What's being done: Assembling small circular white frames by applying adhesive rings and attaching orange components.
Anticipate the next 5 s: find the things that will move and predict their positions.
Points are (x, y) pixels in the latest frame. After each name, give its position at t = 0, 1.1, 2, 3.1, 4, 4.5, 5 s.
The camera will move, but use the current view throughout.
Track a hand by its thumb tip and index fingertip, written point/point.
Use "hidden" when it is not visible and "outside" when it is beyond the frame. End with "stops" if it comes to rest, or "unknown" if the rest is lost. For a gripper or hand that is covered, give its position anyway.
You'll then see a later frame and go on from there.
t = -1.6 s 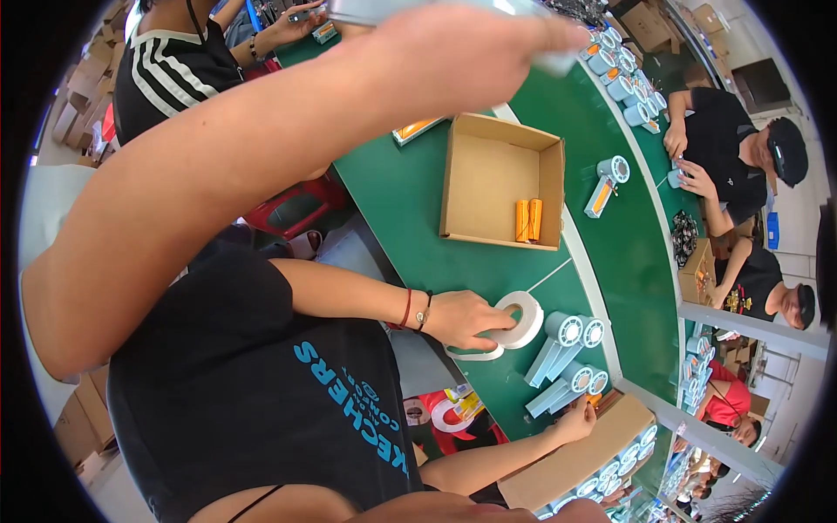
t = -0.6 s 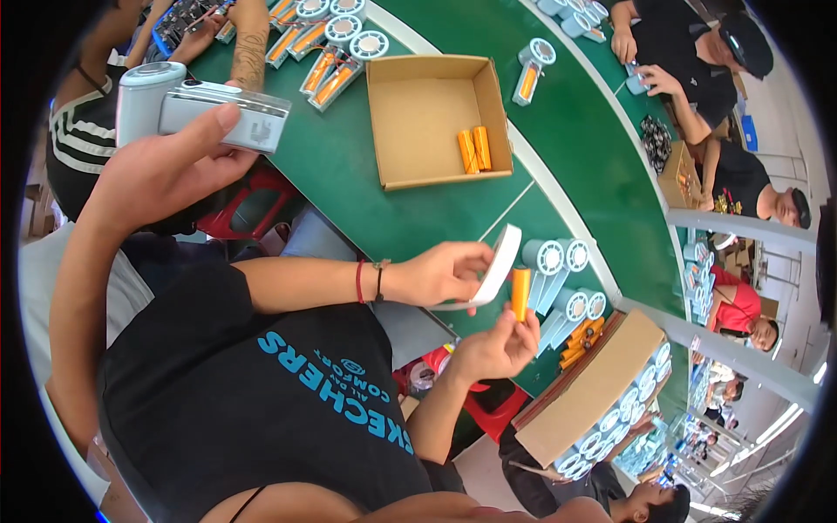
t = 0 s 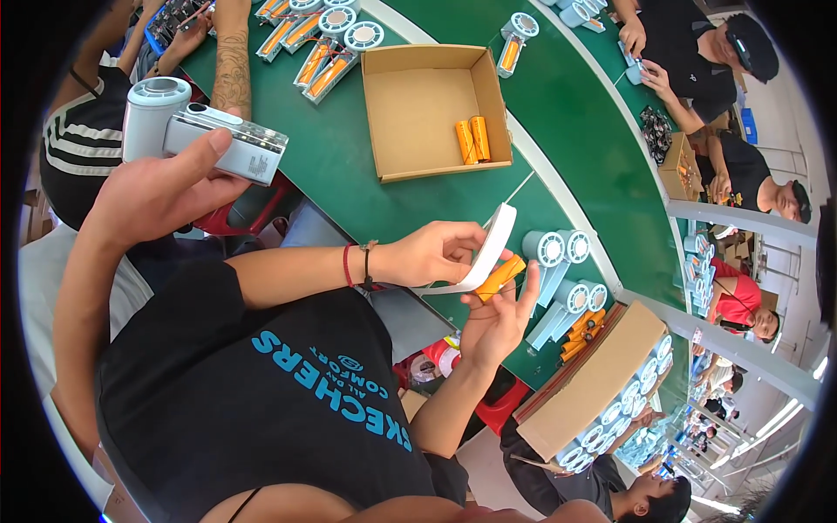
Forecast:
white adhesive tape roll: (490, 246) (483, 240) (475, 256) (488, 249) (490, 272) (485, 276) (482, 288)
orange cylindrical battery: (500, 277) (481, 276) (467, 289) (524, 296) (513, 311) (514, 309) (519, 316)
left hand: (480, 273)/(499, 250) (475, 283)/(477, 252) (470, 293)/(472, 266) (455, 276)/(477, 262) (452, 290)/(470, 280) (462, 315)/(469, 293) (471, 328)/(466, 305)
right hand: (503, 293)/(521, 264) (503, 282)/(516, 270) (501, 286)/(510, 272) (544, 278)/(541, 261) (530, 282)/(527, 274) (545, 287)/(546, 282) (555, 299)/(557, 302)

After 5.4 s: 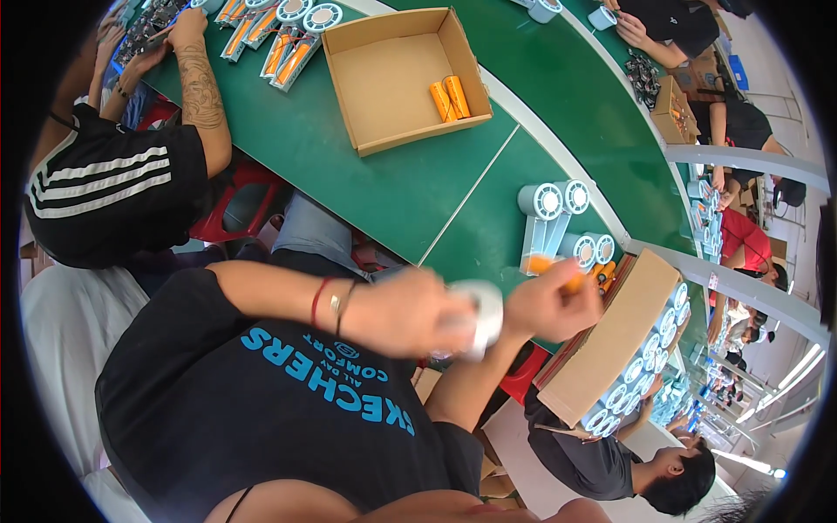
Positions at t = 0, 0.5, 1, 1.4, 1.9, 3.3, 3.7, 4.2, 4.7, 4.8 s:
white adhesive tape roll: (473, 318) (460, 220) (451, 229) (451, 229) (451, 229) (451, 229) (462, 216) (472, 229) (468, 227) (474, 242)
orange cylindrical battery: (551, 269) (564, 292) (542, 305) (535, 297) (532, 288) (556, 289) (532, 289) (532, 270) (525, 262) (537, 259)
light blue fan housing: (538, 218) (538, 218) (538, 234) (533, 229) (512, 238) (501, 231) (509, 212) stops
left hand: (459, 325)/(446, 313) (445, 244)/(452, 235) (531, 231)/(533, 228) (529, 239)/(531, 233) (524, 232)/(523, 234) (502, 242)/(516, 237) (441, 250)/(443, 231) (453, 272)/(456, 249) (450, 266)/(447, 258) (447, 282)/(444, 273)
right hand: (585, 260)/(596, 270) (587, 285)/(581, 264) (562, 293)/(560, 282) (556, 285)/(554, 274) (553, 279)/(556, 269) (580, 290)/(569, 276) (559, 289)/(557, 281) (542, 273)/(560, 285) (535, 262)/(544, 271) (563, 267)/(565, 265)

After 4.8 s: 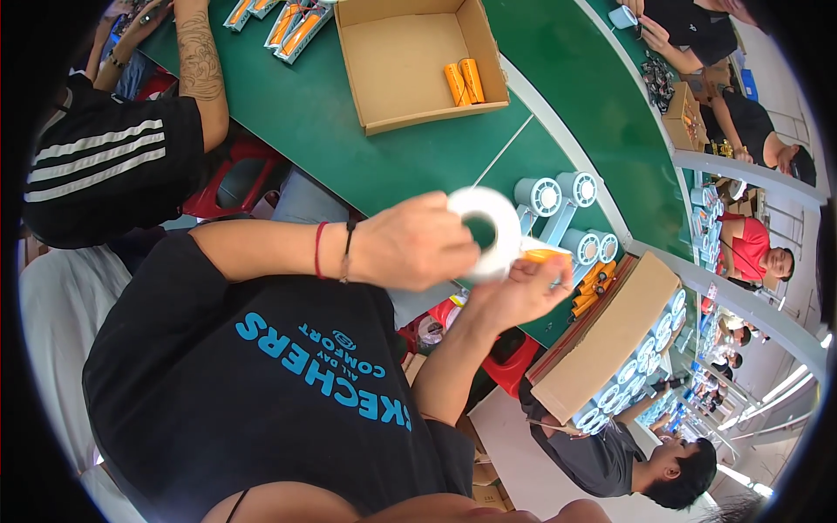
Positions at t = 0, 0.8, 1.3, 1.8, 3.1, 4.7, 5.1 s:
white adhesive tape roll: (481, 233) (470, 222) (463, 216) stops
orange cylindrical battery: (543, 255) (560, 305) (558, 301) (550, 290) (514, 243) (503, 245) (502, 243)
light blue fan housing: (534, 208) (534, 208) (534, 227) (524, 235) (497, 227) (492, 224) (488, 220)
left hand: (451, 272)/(448, 263) (493, 221)/(505, 217) (508, 214)/(509, 214) (512, 221)/(513, 216) (534, 220)/(536, 219) (535, 224)/(534, 223) (538, 227)/(538, 225)
right hand: (568, 265)/(569, 263) (577, 310)/(569, 294) (576, 304)/(571, 291) (575, 295)/(571, 282) (514, 230)/(536, 220) (509, 235)/(520, 224) (504, 247)/(519, 222)

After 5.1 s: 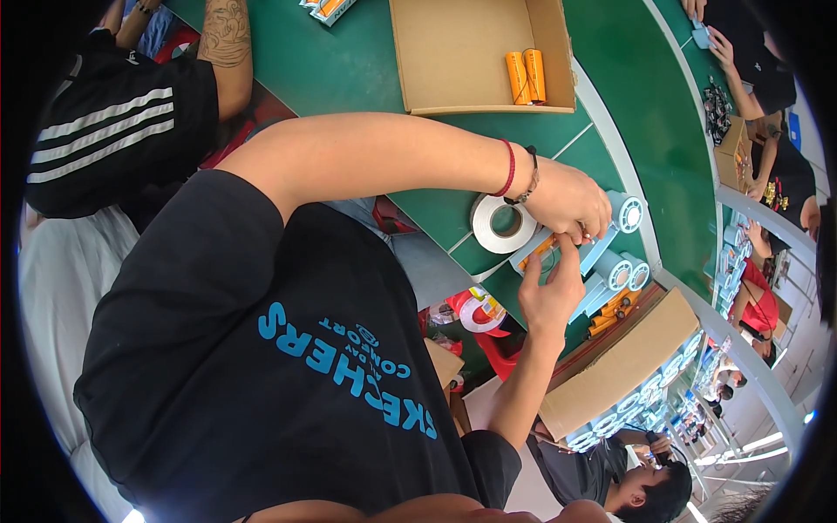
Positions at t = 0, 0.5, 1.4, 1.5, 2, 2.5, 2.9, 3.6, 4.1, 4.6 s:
white adhesive tape roll: (504, 221) (504, 221) (504, 221) (504, 221) (504, 221) (504, 221) (504, 221) (504, 221) (516, 229) (517, 183)
orange cylindrical battery: (536, 252) (533, 253) (534, 259) (534, 258) (542, 252) (536, 251) (523, 243) (614, 102) (599, 51) (599, 51)
light blue fan housing: (534, 245) (534, 245) (535, 251) (535, 250) (546, 246) (544, 243) (539, 234) (615, 91) (593, 30) (593, 30)
left hand: (576, 244)/(577, 241) (573, 244)/(570, 242) (575, 243)/(575, 244) (575, 243)/(574, 244) (575, 241)/(575, 240) (565, 239)/(576, 240) (561, 233)/(573, 236) (632, 86)/(647, 78) (504, 228)/(512, 205) (486, 225)/(498, 197)
right hand: (537, 256)/(558, 234) (525, 264)/(548, 239) (525, 270)/(552, 246) (525, 270)/(551, 246) (522, 258)/(552, 251) (516, 257)/(544, 256) (500, 254)/(532, 252) (498, 250)/(518, 247) (520, 263)/(535, 258) (406, 360)/(405, 339)

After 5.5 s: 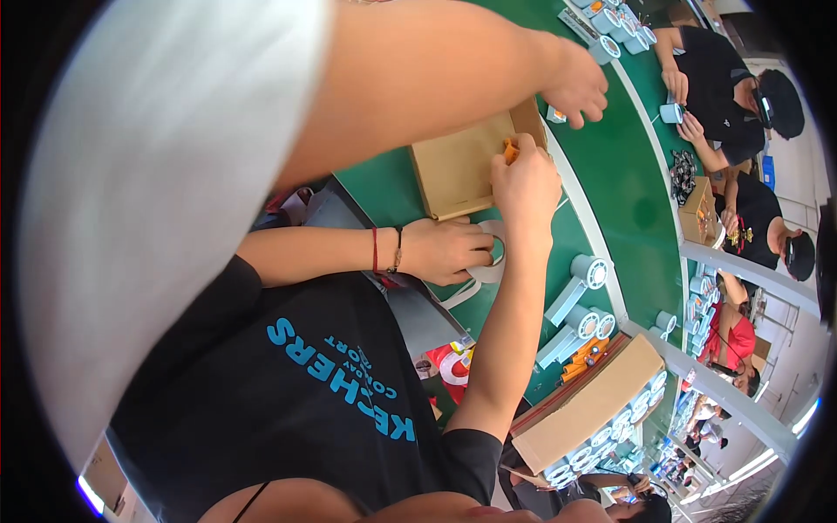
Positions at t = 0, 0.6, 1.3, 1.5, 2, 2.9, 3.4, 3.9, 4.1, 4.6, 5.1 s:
white adhesive tape roll: (489, 251) (494, 233) (526, 292) (526, 283) (520, 284) (528, 278) (525, 284) (529, 285) (526, 297) (509, 313) (514, 325)
orange cylindrical battery: (510, 152) (544, 282) (534, 319) (535, 315) (523, 319) (546, 339) (549, 326) (538, 312) (538, 331) (537, 344) (543, 360)
left hand: (468, 272)/(482, 261) (476, 268)/(479, 247) (513, 322)/(518, 295) (508, 314)/(518, 290) (493, 314)/(507, 292) (498, 289)/(517, 290) (488, 285)/(504, 290) (495, 296)/(501, 294) (494, 306)/(502, 303) (480, 327)/(485, 323) (488, 347)/(490, 338)
right hand: (508, 157)/(518, 152) (535, 289)/(554, 266) (559, 318)/(541, 292) (561, 321)/(540, 290) (556, 316)/(536, 305) (581, 332)/(567, 319) (588, 304)/(565, 300) (573, 289)/(556, 286) (572, 307)/(555, 304) (571, 332)/(557, 327) (569, 351)/(574, 353)

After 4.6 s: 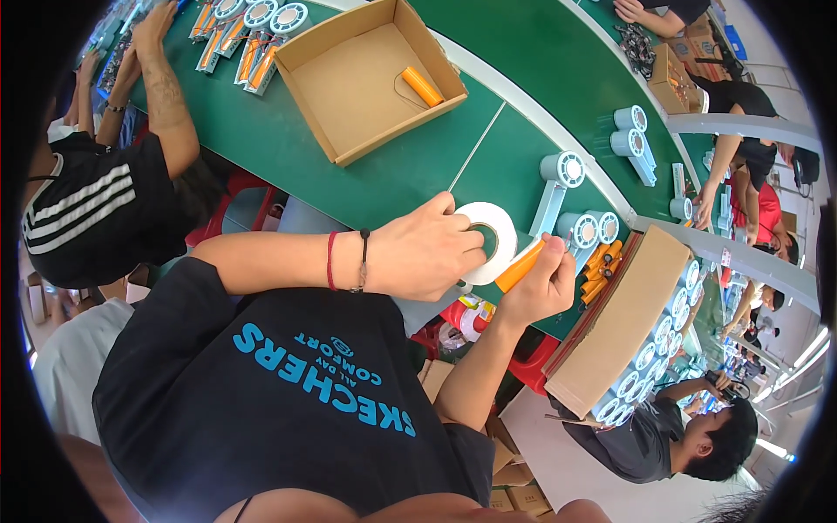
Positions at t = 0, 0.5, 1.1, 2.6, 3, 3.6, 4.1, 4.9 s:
white adhesive tape roll: (480, 242) (488, 252) (471, 277) (454, 210) stops
orange cylindrical battery: (521, 265) (534, 282) (534, 295) (523, 285) (549, 253) (530, 224) (531, 224) (517, 227)
light blue fan housing: (556, 187) (556, 187) (556, 187) (546, 207) (521, 206) (518, 208) stops
left hand: (451, 267)/(454, 260) (464, 286)/(463, 274) (472, 324)/(451, 303) (531, 198)/(536, 196) (541, 199)/(546, 204) stops
right hand: (556, 239)/(541, 240) (562, 262)/(570, 263) (565, 288)/(574, 309) (548, 273)/(544, 263) (558, 244)/(569, 234) (530, 211)/(549, 204) (531, 208)/(551, 202) (525, 215)/(542, 205)

